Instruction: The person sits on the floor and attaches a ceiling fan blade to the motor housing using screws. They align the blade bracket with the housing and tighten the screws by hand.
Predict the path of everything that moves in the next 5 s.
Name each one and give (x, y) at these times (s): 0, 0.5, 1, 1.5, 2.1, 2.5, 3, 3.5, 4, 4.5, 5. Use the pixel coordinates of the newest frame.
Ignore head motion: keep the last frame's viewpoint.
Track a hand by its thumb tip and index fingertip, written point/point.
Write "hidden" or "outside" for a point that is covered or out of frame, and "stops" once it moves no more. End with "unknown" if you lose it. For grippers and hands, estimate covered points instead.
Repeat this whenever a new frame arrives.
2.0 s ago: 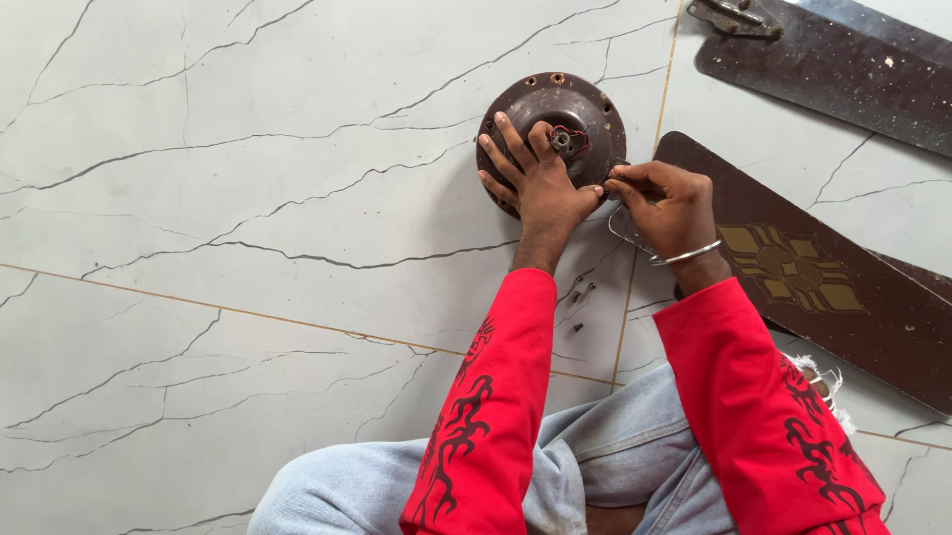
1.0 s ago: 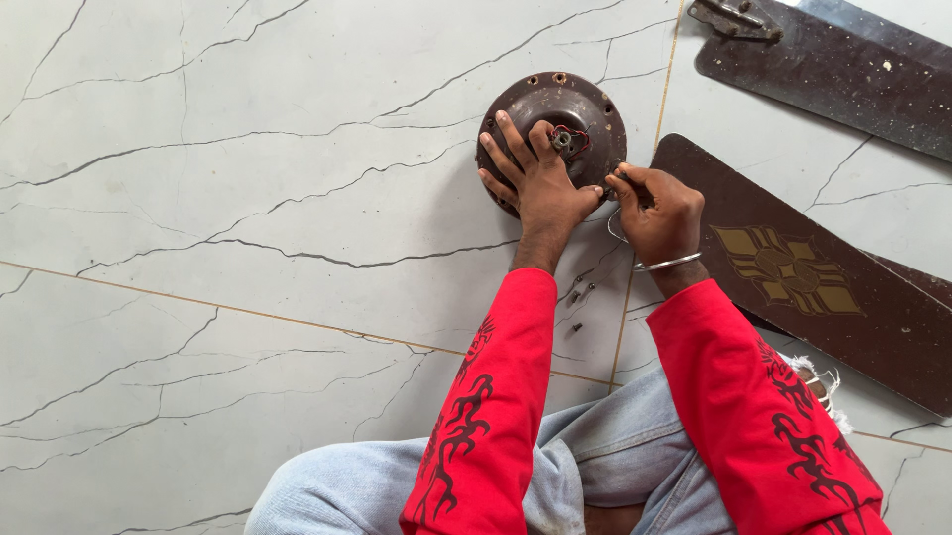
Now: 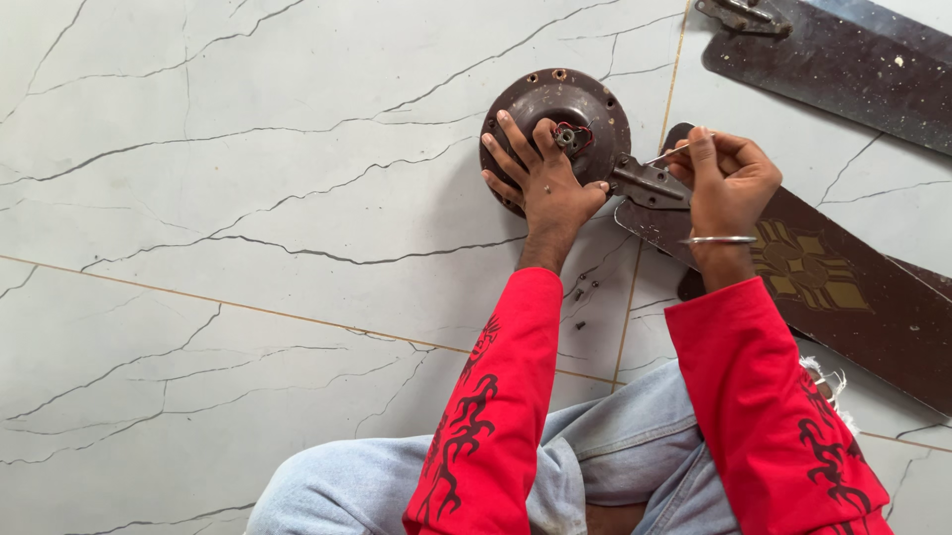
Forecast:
brown fan blade with gold emblem: (796, 267) (796, 267) (798, 298) (800, 278) (804, 275) (809, 276) (818, 267) (817, 262) (817, 258) (816, 266) (830, 248)
small thin screwdriver: (672, 150) (709, 146) hidden hidden hidden hidden hidden hidden hidden hidden hidden
right hand: (701, 129)/(698, 136) (709, 144)/(693, 140) (617, 252)/(703, 138) (625, 276)/(666, 142) (623, 274)/(669, 140) (625, 212)/(682, 137) (621, 203)/(640, 163) (620, 199)/(639, 163) (622, 200)/(640, 161) (623, 203)/(639, 164) (627, 200)/(648, 157)

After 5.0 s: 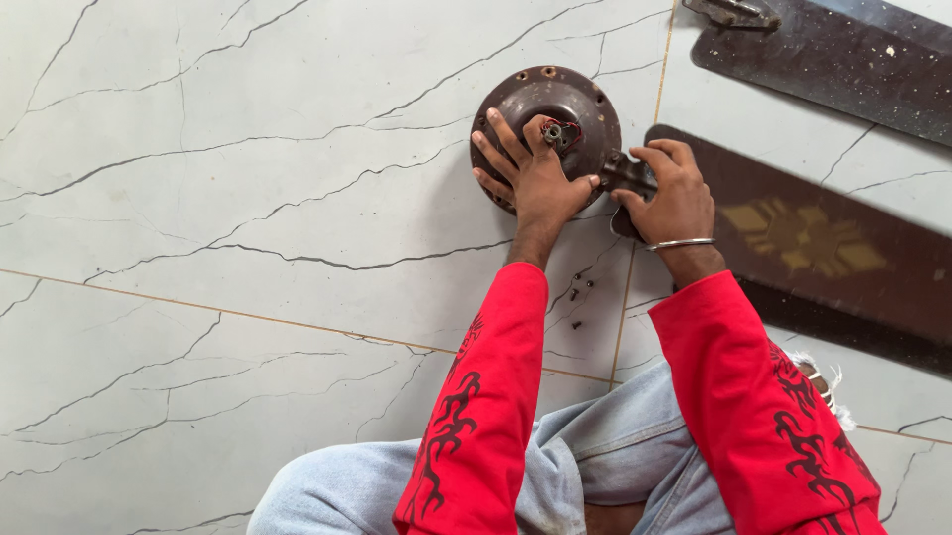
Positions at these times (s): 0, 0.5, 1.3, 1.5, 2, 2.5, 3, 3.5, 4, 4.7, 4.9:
round brown fan motor housing: (546, 140) (546, 144) (539, 152) (539, 154) (542, 158) (545, 159) (545, 161) stops
brown fan blade with gold emblem: (803, 238) (826, 75) (670, 22) (659, 25) (603, 25) (526, 30) (523, 35) (529, 37) (532, 40) (540, 40) (533, 43)
paint-speckled brown fan blade: (826, 321) (826, 321) (847, 282) (843, 283) (822, 264) (805, 253) (781, 256) (779, 257) stops
small thin screwdriver: hidden hidden hidden hidden (683, 169) (670, 163) stops
left hand: (598, 182)/(544, 122) (587, 162)/(526, 128) (586, 168)/(532, 107) (589, 167)/(536, 107) (597, 157)/(520, 111) (598, 163)/(520, 117) (601, 165)/(524, 123) (604, 162)/(526, 116) (603, 198)/(527, 121) stops
right hand: (616, 197)/(635, 154) (676, 144)/(691, 129) (661, 261)/(684, 206) (668, 251)/(686, 208) (641, 216)/(678, 185) (628, 206)/(664, 180) stops

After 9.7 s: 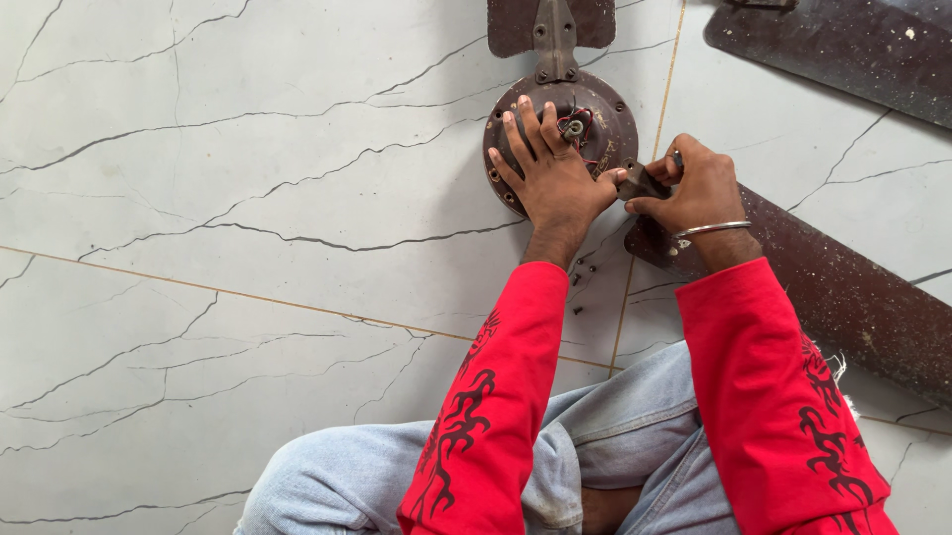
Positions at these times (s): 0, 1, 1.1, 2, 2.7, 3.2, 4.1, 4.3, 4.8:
small thin screwdriver: (677, 158) (673, 158) (673, 158) (672, 161) (678, 159) (678, 159) (683, 169) (656, 242) (646, 245)
right hand: (629, 209)/(675, 177) (628, 208)/(674, 176) (629, 208)/(674, 176) (629, 211)/(675, 179) (630, 209)/(676, 178) (629, 210)/(675, 179) (630, 190)/(677, 191) (613, 253)/(646, 251) (571, 286)/(584, 283)

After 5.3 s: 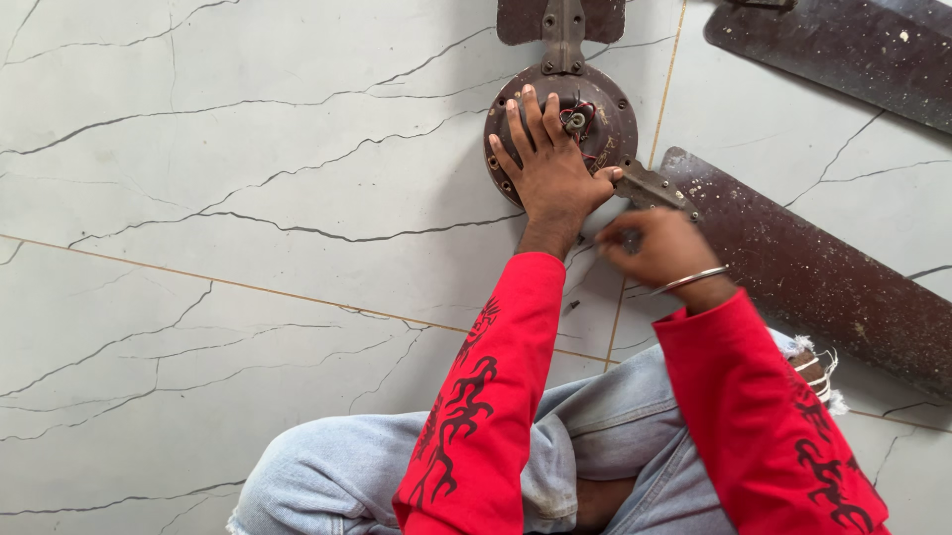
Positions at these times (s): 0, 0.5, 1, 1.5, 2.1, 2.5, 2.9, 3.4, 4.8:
small thin screwdriver: (631, 239) (659, 175) (660, 173) (658, 171) (661, 170) (678, 165) (664, 173) stops
small dark screw: (598, 245) (631, 163) stops
right hand: (605, 246)/(600, 235) (639, 170)/(638, 154) (635, 167)/(631, 151) (637, 166)/(631, 147) (631, 164)/(637, 158) (648, 163)/(643, 143) (636, 171)/(631, 154) (635, 163)/(643, 150) (637, 169)/(631, 150)

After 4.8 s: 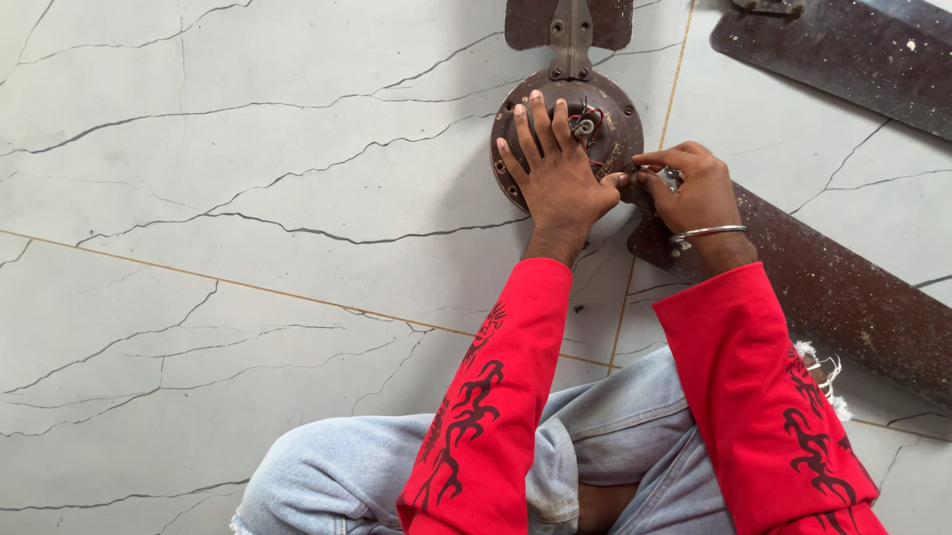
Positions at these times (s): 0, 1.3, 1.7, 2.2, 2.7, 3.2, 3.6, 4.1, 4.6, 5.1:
small thin screwdriver: (671, 178) (690, 166) (671, 172) (671, 170) (673, 158) (676, 145) (672, 150) (665, 152) stops
right hand: (643, 174)/(637, 155) (652, 158)/(653, 141) (634, 171)/(637, 151) (639, 169)/(640, 154) (695, 134)/(684, 131) (680, 148)/(692, 122) (676, 158)/(684, 128) (670, 158)/(671, 134) (648, 153)/(664, 145) (649, 160)/(671, 150)

